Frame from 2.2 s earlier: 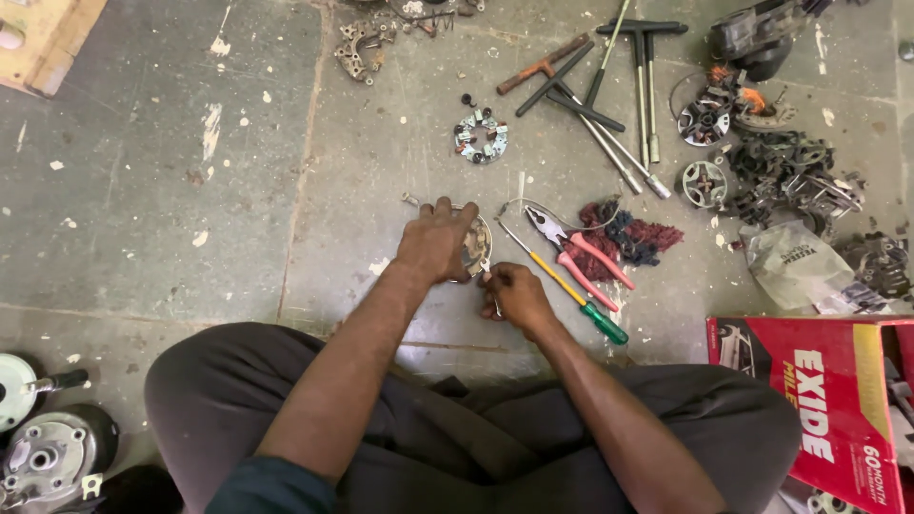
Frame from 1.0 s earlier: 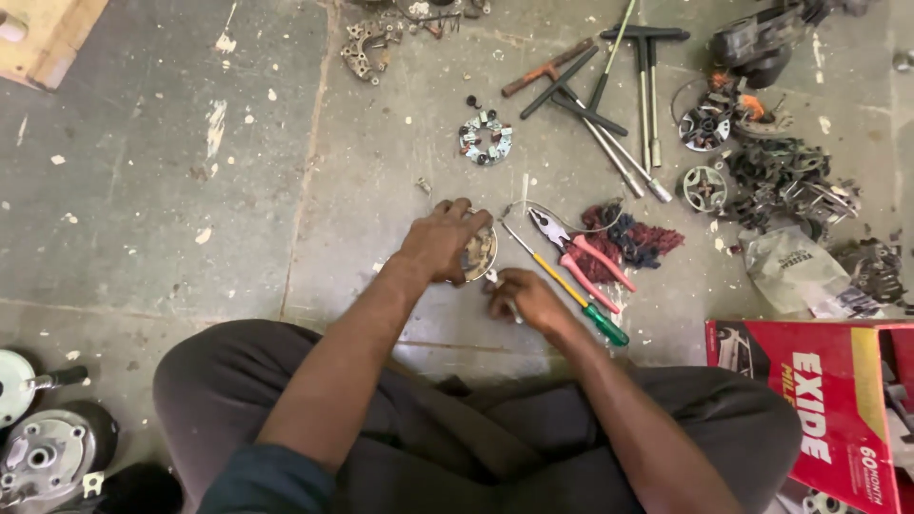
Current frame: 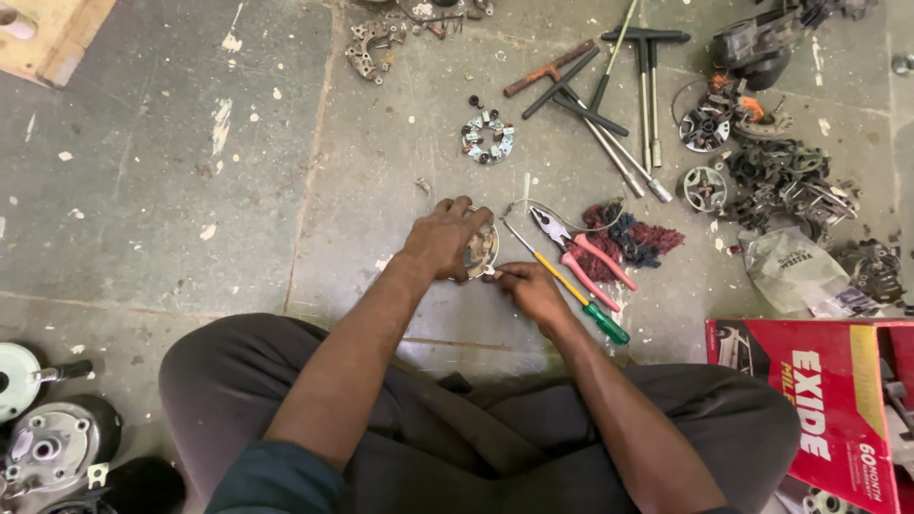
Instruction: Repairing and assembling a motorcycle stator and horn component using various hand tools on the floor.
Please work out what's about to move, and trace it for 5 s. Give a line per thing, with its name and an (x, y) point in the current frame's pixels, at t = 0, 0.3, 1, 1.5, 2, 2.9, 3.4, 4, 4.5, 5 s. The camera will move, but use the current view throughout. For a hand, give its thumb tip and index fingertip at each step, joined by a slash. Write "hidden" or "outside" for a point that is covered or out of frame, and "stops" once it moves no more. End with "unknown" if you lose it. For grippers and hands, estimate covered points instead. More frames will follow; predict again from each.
small silver open-end wrench: (498, 274) (496, 295) (487, 297) (495, 297) (504, 288) (504, 296) (508, 268) (492, 264) (485, 273) (501, 249)
round metal horn: (466, 244) (465, 245) (466, 243) (464, 244) (467, 242) (455, 224) stops
left hand: (459, 281)/(488, 213) (459, 280)/(488, 213) (460, 280)/(488, 214) (461, 280)/(489, 214) (460, 281)/(491, 215) (448, 278)/(426, 277) (430, 229)/(406, 236) (456, 233)/(460, 238) (467, 229)/(449, 243) (466, 234)/(446, 242)
right hand: (497, 275)/(488, 278) (495, 284)/(484, 286) (488, 281)/(479, 286) (489, 282)/(479, 287) (497, 278)/(486, 285) (498, 280)/(494, 285) (508, 256)/(501, 258) (487, 251)/(482, 256) (486, 255)/(480, 262) (503, 248)/(502, 250)

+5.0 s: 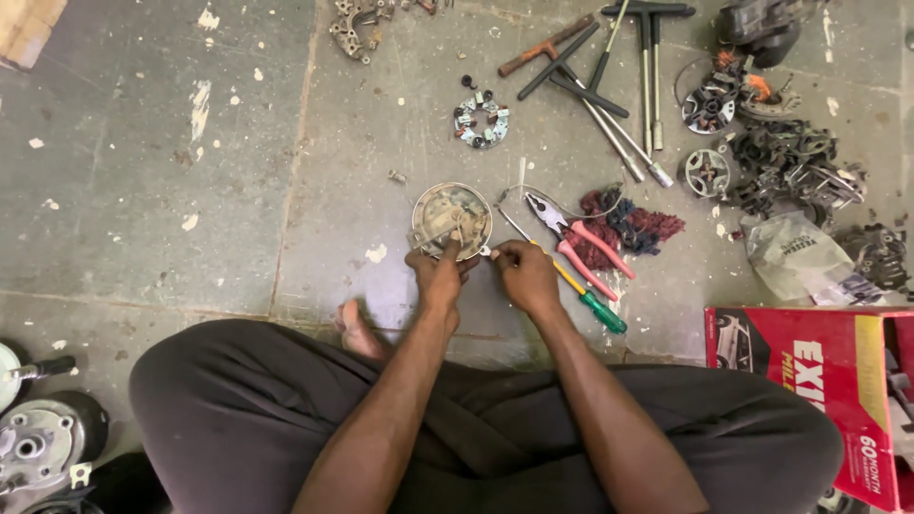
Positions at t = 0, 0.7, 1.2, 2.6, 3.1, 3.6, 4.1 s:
small silver open-end wrench: (494, 254) (477, 288) (495, 296) (501, 294) (507, 264) (498, 296) (500, 281)
left hand: (457, 239)/(436, 246) (462, 246)/(433, 245) (462, 250)/(438, 249) (469, 251)/(444, 250) stops
right hand: (496, 254)/(495, 255) (480, 272)/(475, 274) (494, 278)/(488, 280) (498, 276)/(488, 279) (512, 267)/(510, 264) (495, 280)/(488, 286) (500, 277)/(494, 279)

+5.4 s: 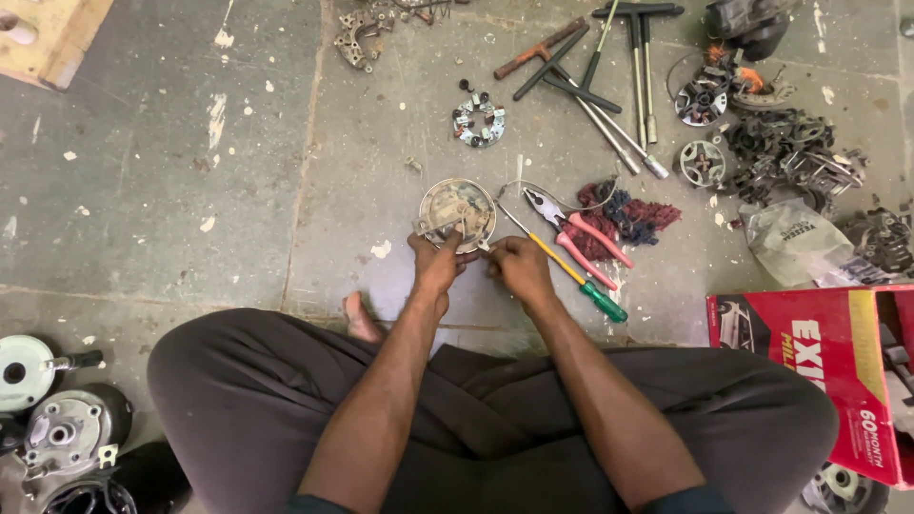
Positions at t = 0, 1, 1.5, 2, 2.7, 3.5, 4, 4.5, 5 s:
small silver open-end wrench: (490, 250) (490, 252) (474, 271) (487, 250) (488, 251) (488, 251) (492, 252) (473, 269) (486, 268)

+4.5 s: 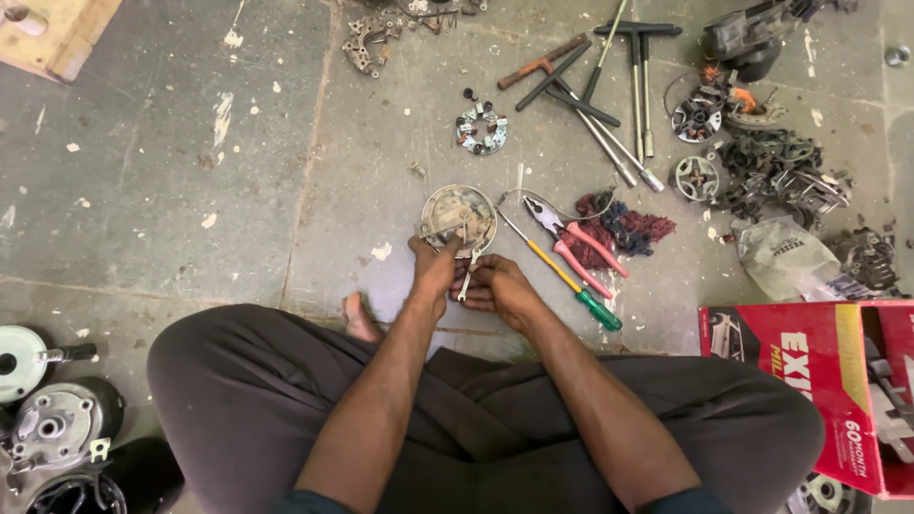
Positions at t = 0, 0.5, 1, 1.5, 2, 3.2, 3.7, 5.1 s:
small silver open-end wrench: (467, 277) (480, 276) (474, 277) (482, 278) (489, 258) (475, 279) (490, 257) (485, 278)
right hand: (475, 269)/(468, 268) (482, 264)/(473, 272) (480, 265)/(466, 269) (480, 263)/(469, 268) (494, 261)/(482, 267) (481, 268)/(469, 272) (497, 257)/(488, 265) (489, 263)/(476, 269)

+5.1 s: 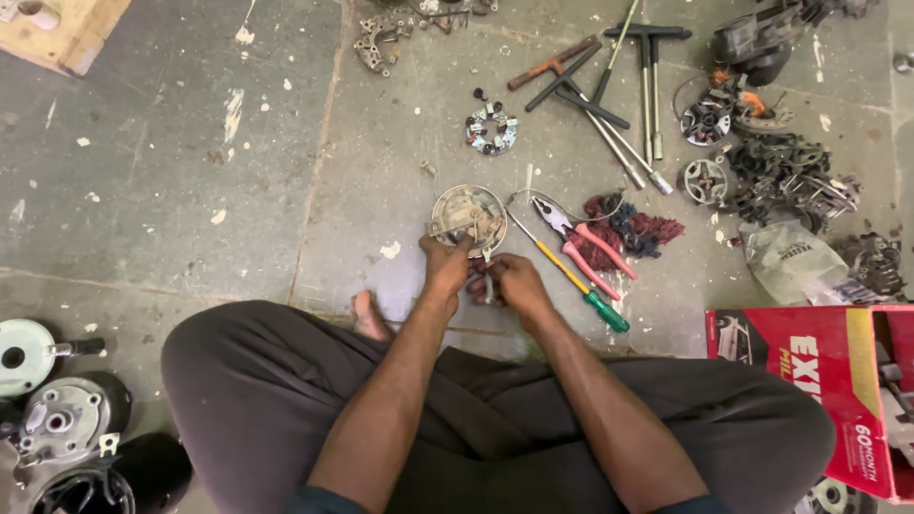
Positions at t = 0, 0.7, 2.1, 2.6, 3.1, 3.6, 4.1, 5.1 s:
small silver open-end wrench: (488, 278) (496, 256) (503, 254) (480, 273) (487, 275) (499, 263) (482, 278) (501, 254)
right hand: (493, 264)/(479, 269) (504, 255)/(493, 265) (509, 254)/(496, 265) (488, 258)/(476, 265) (492, 262)/(480, 268) (502, 257)/(490, 269) (487, 272)/(475, 274) (509, 256)/(498, 263)

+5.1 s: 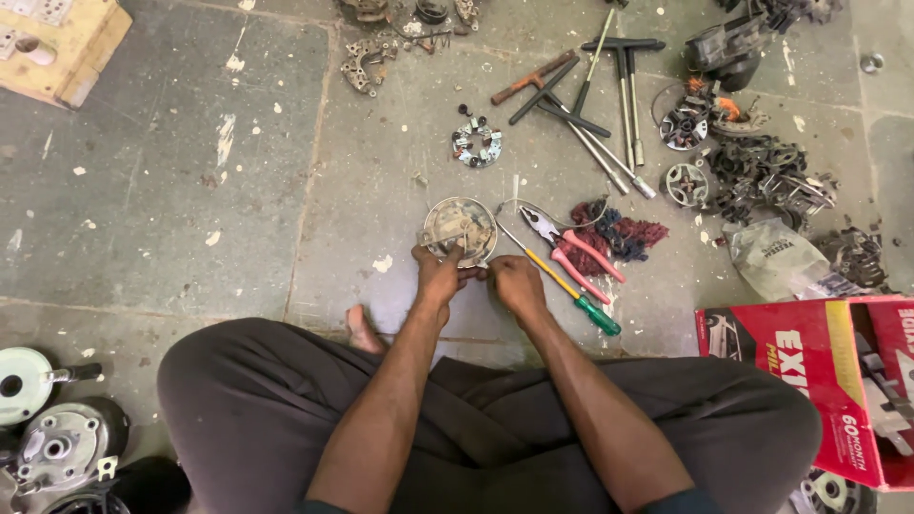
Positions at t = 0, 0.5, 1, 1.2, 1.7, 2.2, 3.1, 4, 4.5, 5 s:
small silver open-end wrench: (487, 266) (466, 287) (484, 271) (486, 265) (469, 284) (475, 287) (468, 284) (478, 285) (488, 263) (475, 284)
right hand: (495, 267)/(485, 275) (473, 275)/(463, 279) (487, 269)/(477, 274) (494, 263)/(490, 266) (478, 271)/(467, 275) (479, 272)/(471, 276) (476, 272)/(469, 274) (484, 269)/(473, 275) (494, 260)/(490, 260) (484, 266)/(473, 272)

